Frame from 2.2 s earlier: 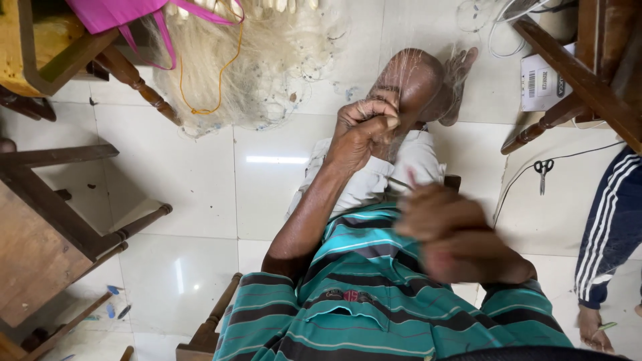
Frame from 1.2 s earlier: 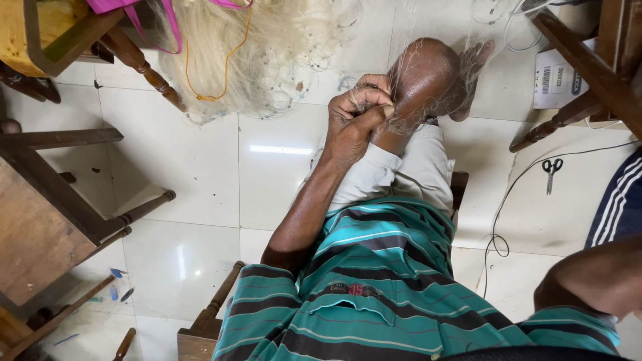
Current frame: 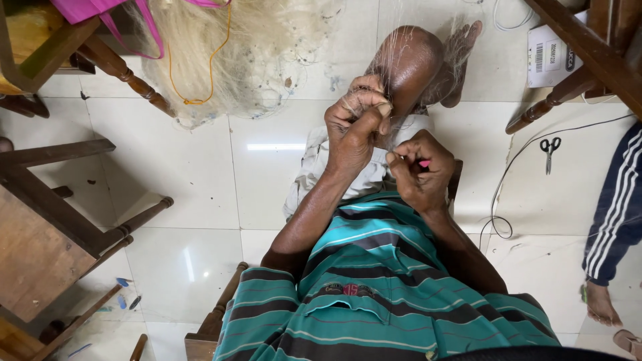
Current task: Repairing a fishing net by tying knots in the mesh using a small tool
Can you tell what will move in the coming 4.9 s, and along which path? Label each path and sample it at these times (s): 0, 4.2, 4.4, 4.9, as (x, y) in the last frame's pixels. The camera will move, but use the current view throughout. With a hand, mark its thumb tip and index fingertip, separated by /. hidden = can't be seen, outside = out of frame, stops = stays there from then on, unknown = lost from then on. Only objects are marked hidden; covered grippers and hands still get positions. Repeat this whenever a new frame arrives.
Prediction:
pink netting needle: (424, 163) hidden (534, 146) (453, 124)
left hand: (390, 108)/(388, 108) (392, 123)/(394, 122) (393, 125)/(394, 127) (402, 124)/(399, 124)
right hand: (390, 152)/(398, 154) (610, 52)/(596, 42) (468, 122)/(481, 104) (405, 117)/(408, 116)

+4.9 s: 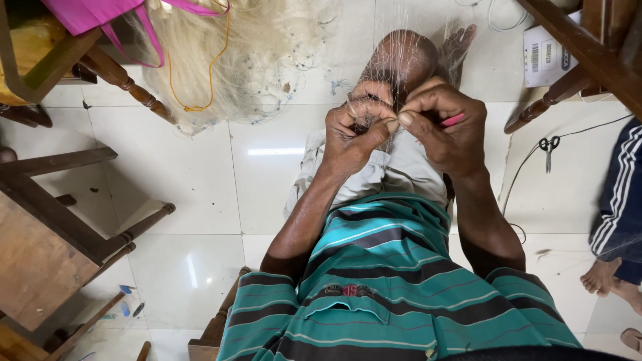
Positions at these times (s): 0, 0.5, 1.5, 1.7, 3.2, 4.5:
pink netting needle: (450, 121) (446, 114) (461, 90) (464, 87) (405, 280) (510, 161)
translucent fishing net mesh: (387, 78) (388, 81) (395, 80) (396, 80) stops
left hand: (399, 122)/(397, 122) (404, 126)/(402, 122) (402, 120)/(403, 119) (400, 120)/(400, 117) (405, 118)/(402, 107) (393, 111)/(404, 108)
right hand: (402, 116)/(405, 115) (411, 100)/(416, 109) (435, 65)/(437, 73) (439, 58)/(442, 67) (365, 260)/(364, 265) (450, 153)/(461, 158)

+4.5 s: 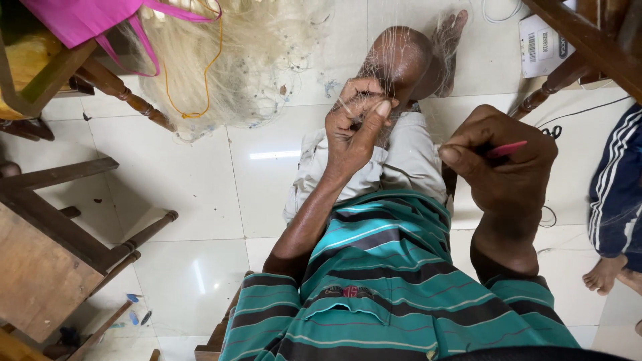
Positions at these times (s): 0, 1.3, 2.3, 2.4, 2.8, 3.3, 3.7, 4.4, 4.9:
pink netting needle: (504, 150) (445, 126) (421, 127) (419, 128) (413, 121) (422, 121) (419, 98) (480, 81) (429, 101)
translucent fishing net mesh: (387, 70) (384, 71) (388, 68) (389, 68) (385, 72) (392, 77) (390, 83) (447, 64) (426, 61)
left hand: (384, 105)/(395, 102) (378, 103)/(390, 99) (382, 98)/(394, 94) (385, 100)/(397, 96) (387, 103)/(398, 100) (402, 116)/(406, 108) (416, 122)/(419, 115) (311, 120)/(321, 112) (375, 85)/(399, 66)
right hand: (442, 145)/(454, 150) (452, 133)/(441, 113) (430, 130)/(428, 130) (430, 130)/(429, 128) (421, 129)/(422, 127) (408, 116)/(427, 104) (424, 95)/(427, 92) (479, 94)/(480, 94) (431, 105)/(433, 101)

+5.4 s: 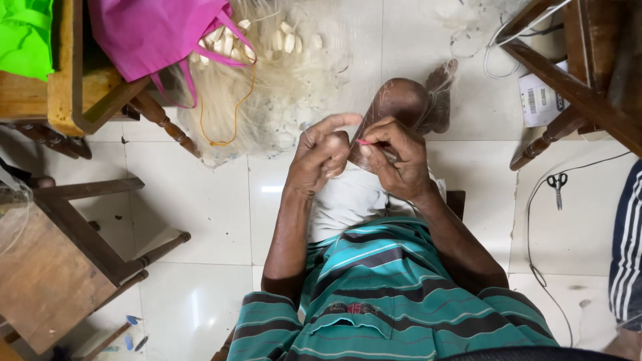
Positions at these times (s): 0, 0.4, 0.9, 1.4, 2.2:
pink netting needle: (365, 142) (379, 122) (370, 120) (450, 88) (433, 125)
left hand: (337, 137)/(357, 124) (331, 126)/(337, 132) (367, 137)/(363, 128) (365, 138)/(367, 139) (365, 138)/(367, 137)
right hand: (367, 143)/(368, 141) (381, 126)/(382, 128) (371, 123)/(373, 121) (467, 74)/(485, 59) (387, 137)/(389, 139)

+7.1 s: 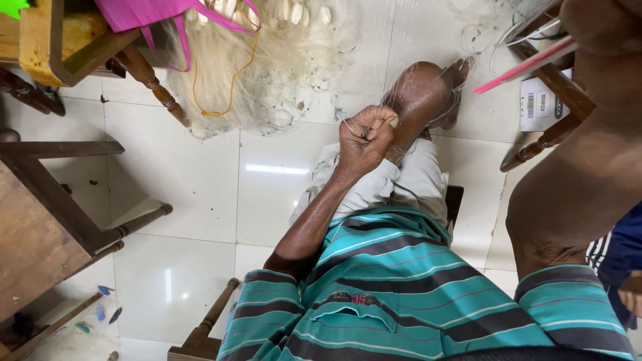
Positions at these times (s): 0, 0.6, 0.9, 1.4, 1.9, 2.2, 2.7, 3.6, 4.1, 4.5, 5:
pink netting needle: (526, 66) (343, 237) (445, 161) (448, 143) (454, 128) (459, 122) (485, 121) (460, 131) (463, 121) stops
left hand: (389, 123)/(397, 126) (394, 115)/(394, 113) (395, 121)/(394, 119) (405, 128)/(405, 127) (405, 129)/(404, 127) (404, 131)/(405, 129) (400, 129)/(401, 130) (410, 133)/(409, 133) (413, 132)/(414, 132) (409, 130)/(409, 128) (413, 133)/(413, 132)
right hand: outside/(636, 26) (318, 235)/(323, 232) (407, 146)/(413, 143) (407, 125)/(408, 124) (419, 116)/(419, 126) (422, 111)/(422, 121) (455, 109)/(453, 96) (422, 123)/(425, 129) (425, 112)/(424, 118) (420, 132)/(417, 125) (418, 123)/(421, 129)

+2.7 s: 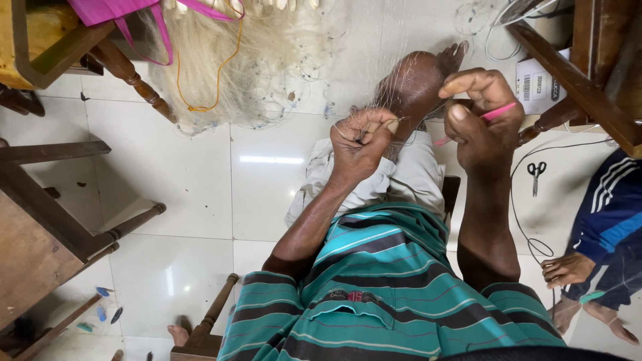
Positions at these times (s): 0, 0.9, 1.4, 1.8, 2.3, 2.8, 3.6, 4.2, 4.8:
pink netting needle: (488, 117) (460, 127) (464, 116) (463, 123) (461, 121) (460, 118) (461, 117) (450, 120) (445, 122)
translucent fishing net mesh: (391, 90) (399, 91) (401, 92) (403, 90) (400, 93) (402, 90) stops
left hand: (397, 125)/(398, 127) (407, 130)/(406, 130) (411, 128)/(411, 128) (406, 126)/(406, 124) (411, 129)/(411, 128) (409, 131)/(411, 124) (381, 118)/(386, 112) (382, 112)/(387, 112) (399, 125)/(401, 116)
right hand: (456, 106)/(453, 90) (420, 119)/(423, 125) (423, 107)/(422, 114) (419, 129)/(415, 122) (416, 120)/(419, 126) (419, 111)/(431, 118) (421, 110)/(429, 118) (412, 114)/(423, 120) (409, 113)/(421, 118)

